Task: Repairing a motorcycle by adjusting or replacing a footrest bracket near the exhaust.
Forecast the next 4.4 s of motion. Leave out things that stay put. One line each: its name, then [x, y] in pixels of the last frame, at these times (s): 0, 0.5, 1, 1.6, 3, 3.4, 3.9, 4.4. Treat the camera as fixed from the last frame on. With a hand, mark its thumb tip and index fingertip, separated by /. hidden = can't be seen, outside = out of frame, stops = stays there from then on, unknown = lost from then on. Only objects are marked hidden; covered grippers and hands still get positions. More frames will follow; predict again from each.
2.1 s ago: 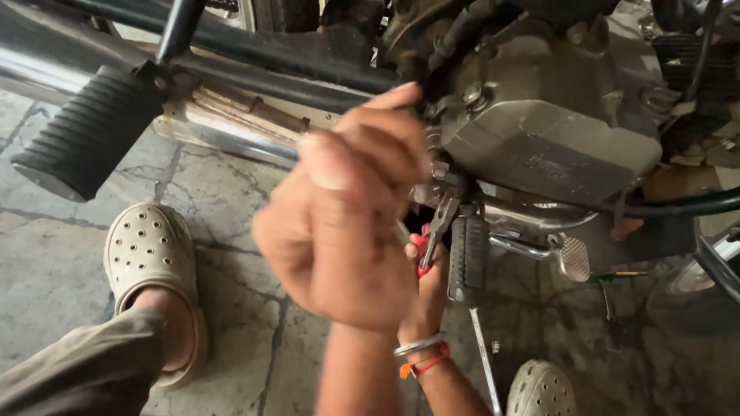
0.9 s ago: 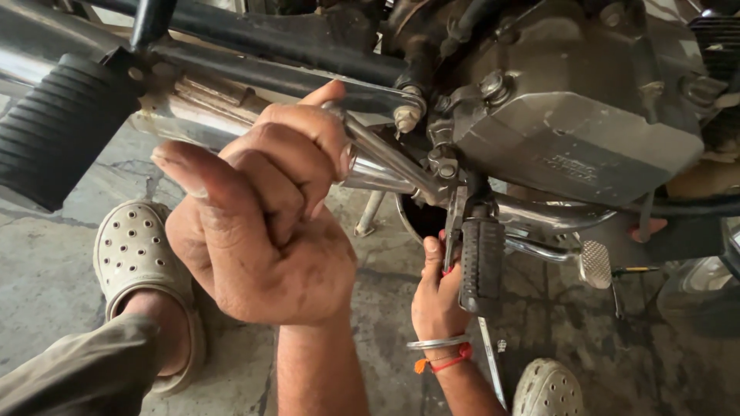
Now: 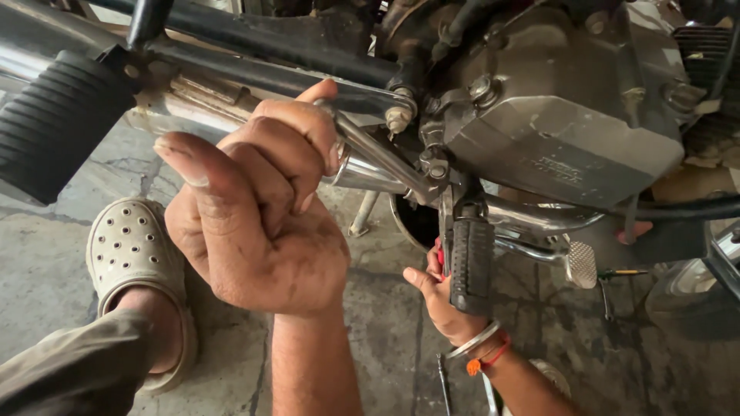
red-handled pliers: [445, 243] [444, 251] [444, 258] [238, 377] [432, 263] [431, 268] [459, 244] [401, 297]
chrome kick-start lever: [351, 134] [354, 133] [364, 138] [365, 150] [350, 174] [346, 174] [342, 173] [342, 182]
left hand: [155, 167]/[288, 232] [158, 170]/[284, 228] [161, 183]/[286, 227] [214, 165]/[332, 229] [217, 158]/[320, 223] [214, 166]/[319, 225] [222, 159]/[315, 224] [217, 163]/[325, 230]
right hand: [407, 272]/[428, 249] [418, 294]/[434, 272] [423, 305]/[430, 266] [350, 357]/[342, 342] [413, 262]/[409, 261] [398, 266]/[409, 277] [453, 273]/[465, 267] [390, 316]/[402, 309]

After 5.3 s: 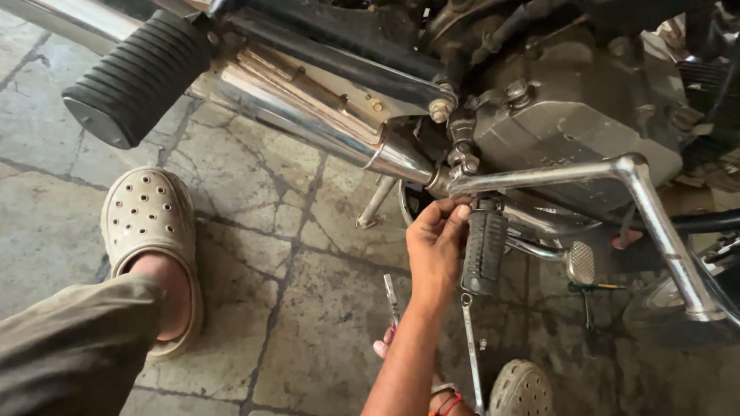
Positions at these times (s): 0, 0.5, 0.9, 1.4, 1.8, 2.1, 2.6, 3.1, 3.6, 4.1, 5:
red-handled pliers: [394, 314] [409, 309] [388, 321] [376, 336] stops
small black rubber footrest: [483, 248] [483, 248] [483, 248] [497, 246] stops
left hand: [464, 209]/[468, 201] [477, 203]/[475, 211] [473, 203]/[465, 222] [473, 203]/[470, 222] [470, 203]/[471, 219] [474, 205]/[471, 224] [466, 205]/[472, 217] [453, 205]/[475, 211] [471, 213]/[474, 209] [479, 212]/[480, 209] [476, 218]/[479, 206]
right hand: [394, 393]/[400, 388] [415, 375]/[417, 368] [430, 352]/[429, 344] [501, 258]/[490, 258] [494, 260]/[488, 253] [490, 267]/[488, 259] [487, 259]/[484, 256] [484, 267]/[479, 264] [481, 265]/[476, 259] [482, 263]/[475, 263] [481, 277]/[476, 256]

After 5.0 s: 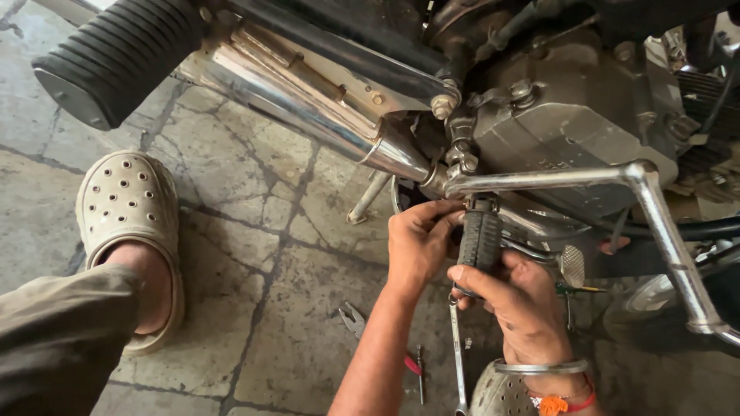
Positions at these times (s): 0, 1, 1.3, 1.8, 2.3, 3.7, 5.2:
left hand: [458, 214]/[461, 203] [459, 215]/[462, 205] [455, 220]/[458, 210] [454, 219]/[460, 215] [460, 215]/[461, 216] [466, 208]/[468, 198] [469, 203]/[482, 214]

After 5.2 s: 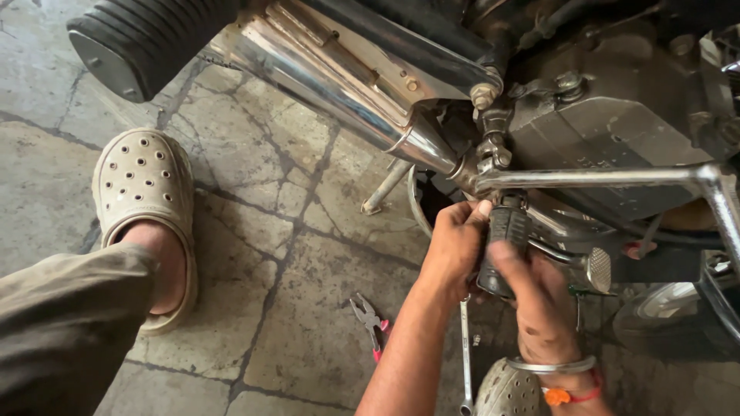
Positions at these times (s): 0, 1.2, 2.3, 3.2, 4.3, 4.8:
red-handled pliers: [373, 325] [390, 324] [362, 323] stops
left hand: [488, 200]/[500, 211] [490, 200]/[495, 208] [494, 202]/[489, 222] [490, 206]/[491, 214] [491, 208]/[489, 203] [487, 209]/[481, 200]
right hand: [485, 257]/[475, 249] [436, 378]/[437, 368] [502, 264]/[501, 269] [500, 273]/[496, 272] [482, 281]/[488, 272] [489, 275]/[492, 280]

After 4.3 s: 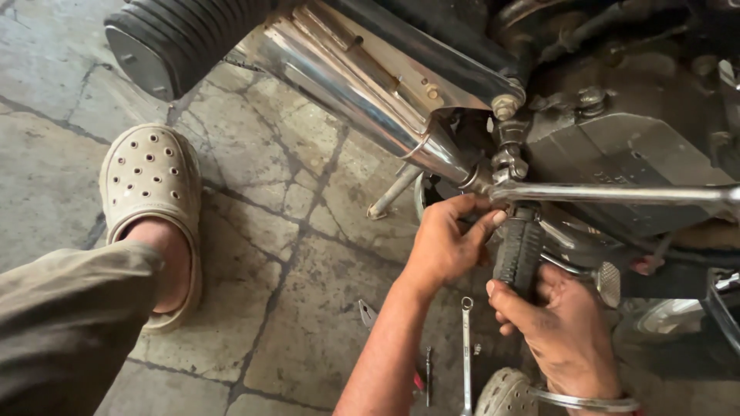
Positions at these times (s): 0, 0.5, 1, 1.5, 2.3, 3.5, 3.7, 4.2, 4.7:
red-handled pliers: [372, 321] [372, 321] [372, 321] [372, 321] [372, 321] [372, 321] [376, 329] [403, 306] [470, 247]
left hand: [505, 217]/[502, 212] [501, 218]/[495, 209] [496, 215]/[497, 229] [500, 213]/[496, 216] [503, 206]/[504, 209] [500, 205]/[491, 204] [500, 209]/[491, 203] [462, 209]/[474, 198] [378, 179]/[392, 188]
right hand: [493, 290]/[498, 280] [501, 284]/[503, 289] [501, 289]/[500, 291] [502, 288]/[503, 288] [503, 291]/[498, 283] [539, 283]/[493, 292] [394, 345]/[412, 320] [387, 391]/[396, 383] [473, 231]/[458, 213]

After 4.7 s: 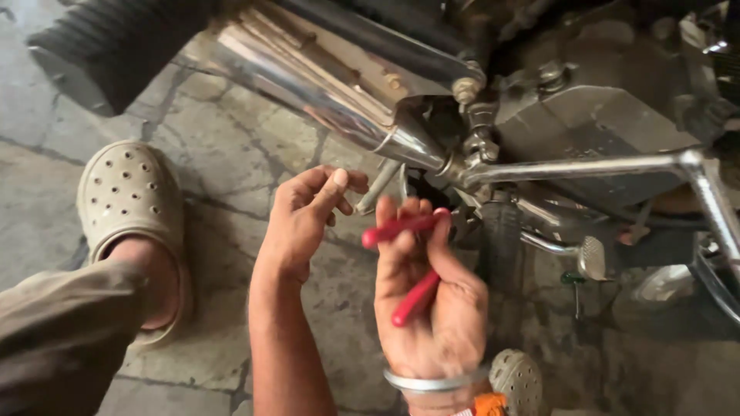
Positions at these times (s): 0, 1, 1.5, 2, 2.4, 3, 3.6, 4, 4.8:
red-handled pliers: [425, 245] [435, 209] [442, 209] [411, 246] [430, 229] [468, 186] [475, 182] [430, 241] [446, 251]
chrome kick-start lever: [659, 163] [659, 163] [659, 163] [662, 264] [444, 83] [441, 82] [442, 86] [442, 90] [431, 96]
left hand: [347, 174]/[365, 182] [358, 182]/[366, 193] [344, 183]/[352, 186] outside/[695, 207] [417, 14]/[456, 65] [421, 22]/[451, 63] [420, 33]/[457, 55] [422, 32]/[456, 66] [407, 46]/[445, 77]
right hand: [446, 221]/[429, 203] [431, 200]/[408, 186] [441, 202]/[421, 202] [400, 247]/[391, 248] [439, 231]/[405, 206] [473, 184]/[454, 154] [504, 148]/[475, 169] [378, 255]/[406, 253] [424, 266]/[431, 256]

